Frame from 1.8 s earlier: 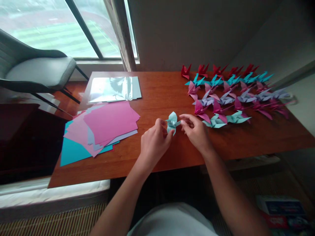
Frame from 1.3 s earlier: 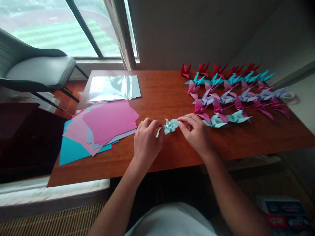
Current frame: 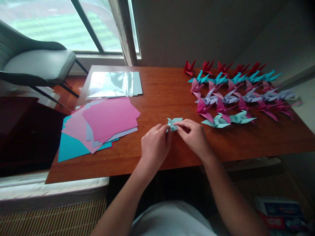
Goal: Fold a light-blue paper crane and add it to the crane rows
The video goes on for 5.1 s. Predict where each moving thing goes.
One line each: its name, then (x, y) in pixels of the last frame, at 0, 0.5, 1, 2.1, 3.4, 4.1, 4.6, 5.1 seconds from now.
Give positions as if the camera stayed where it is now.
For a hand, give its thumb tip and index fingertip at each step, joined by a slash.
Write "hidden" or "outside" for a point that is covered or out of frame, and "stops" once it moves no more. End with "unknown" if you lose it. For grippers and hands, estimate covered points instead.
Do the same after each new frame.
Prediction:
light-blue paper crane: (173, 125) (173, 125) (170, 123) (173, 136) (174, 136) (182, 138) (181, 135) (181, 133)
left hand: (168, 131)/(170, 131) (168, 131)/(170, 131) (161, 127)/(164, 126) (169, 135)/(165, 141) (166, 135)/(164, 145) (166, 144)/(164, 158) (172, 143)/(173, 141) (170, 142)/(173, 142)
right hand: (177, 127)/(173, 127) (177, 127)/(172, 127) (184, 122)/(180, 118) (181, 132)/(181, 140) (186, 129)/(186, 142) (198, 129)/(197, 146) (195, 128)/(190, 129) (198, 124)/(186, 124)

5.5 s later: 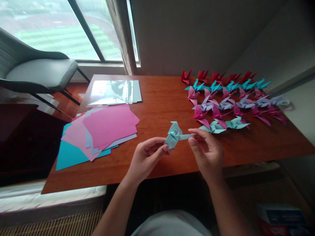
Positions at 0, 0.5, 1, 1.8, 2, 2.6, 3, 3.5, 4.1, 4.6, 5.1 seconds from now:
light-blue paper crane: (175, 136) (183, 136) (262, 138) (262, 143) (261, 143) (261, 135) (260, 133) (255, 125) (255, 122) (259, 121) (259, 121)
left hand: (171, 147)/(171, 144) (162, 143)/(165, 143) (163, 148)/(165, 146) stops
right hand: (190, 138)/(188, 132) (199, 135)/(196, 136) (284, 142)/(284, 143) (285, 146)/(284, 147) (284, 147)/(283, 146) (277, 138)/(277, 137) (272, 137)/(272, 136) (267, 129)/(266, 128) (265, 125)/(264, 124) (248, 135)/(247, 131) (239, 133)/(239, 129)

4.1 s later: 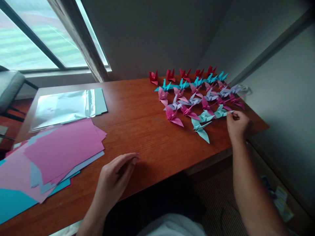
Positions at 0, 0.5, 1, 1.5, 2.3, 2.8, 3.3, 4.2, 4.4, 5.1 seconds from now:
left hand: (136, 162)/(139, 158) (135, 162)/(139, 159) (135, 162)/(139, 158) (164, 131)/(162, 133) (166, 118)/(168, 116) (169, 120)/(169, 117) (166, 119)/(168, 116) (165, 119)/(168, 117) stops
right hand: (229, 114)/(228, 114) (216, 127)/(215, 123) (209, 127)/(209, 123) (217, 122)/(218, 118) (219, 125)/(219, 121) (200, 106)/(196, 102) (194, 105)/(192, 105) (196, 105)/(194, 106) stops

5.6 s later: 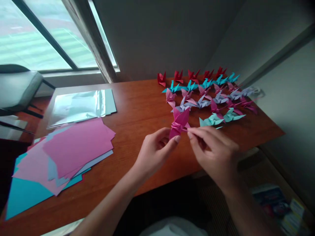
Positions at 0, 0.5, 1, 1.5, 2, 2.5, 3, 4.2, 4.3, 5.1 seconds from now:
magenta paper crane: (179, 125) (157, 158) (156, 190) (158, 206) (154, 175) (150, 152) (165, 150) (199, 112) stops
left hand: (181, 138)/(178, 141) (154, 164)/(151, 170) (132, 205)/(138, 213) unknown
right hand: (192, 135)/(187, 133) (162, 153)/(162, 153) (176, 174)/(173, 188) (186, 192)/(178, 213) unknown

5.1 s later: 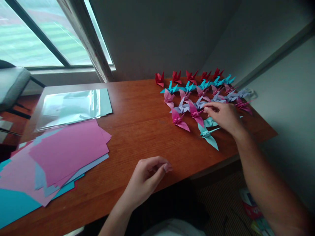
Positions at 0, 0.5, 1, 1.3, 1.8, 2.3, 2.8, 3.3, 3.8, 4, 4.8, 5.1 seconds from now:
light-blue paper crane: (206, 134) (206, 134) (207, 135) (207, 137) (203, 140) (198, 141) stops
right hand: (206, 109)/(203, 107) (222, 127)/(222, 123) (216, 129)/(214, 128) (215, 130)/(214, 128) (212, 133)/(210, 132) (216, 120)/(214, 118) (204, 110)/(200, 111) (208, 110)/(203, 111) (207, 111)/(203, 112) (208, 111)/(203, 112) (210, 112)/(206, 113) (207, 113)/(203, 114)

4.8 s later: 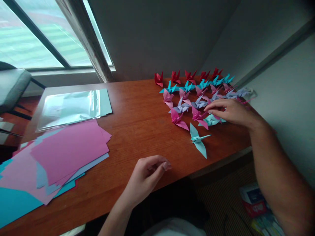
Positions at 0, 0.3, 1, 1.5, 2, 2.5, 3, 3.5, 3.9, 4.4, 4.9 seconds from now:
left hand: (169, 164)/(171, 170) (169, 164)/(171, 170) (168, 165)/(171, 171) (169, 164)/(171, 170) (168, 164)/(171, 170) (168, 165)/(171, 171) (170, 139)/(172, 137) (177, 120)/(175, 118) (174, 120)/(176, 119) (176, 121)/(175, 119) (176, 121)/(175, 119)
right hand: (209, 111)/(205, 112) (206, 112)/(203, 113) (204, 109)/(199, 110) (204, 109)/(200, 109) (204, 108)/(200, 109) (220, 127)/(217, 124) (208, 139)/(205, 136) (207, 138)/(204, 136) (207, 138)/(204, 135) (212, 116)/(209, 119) (187, 106)/(191, 111)

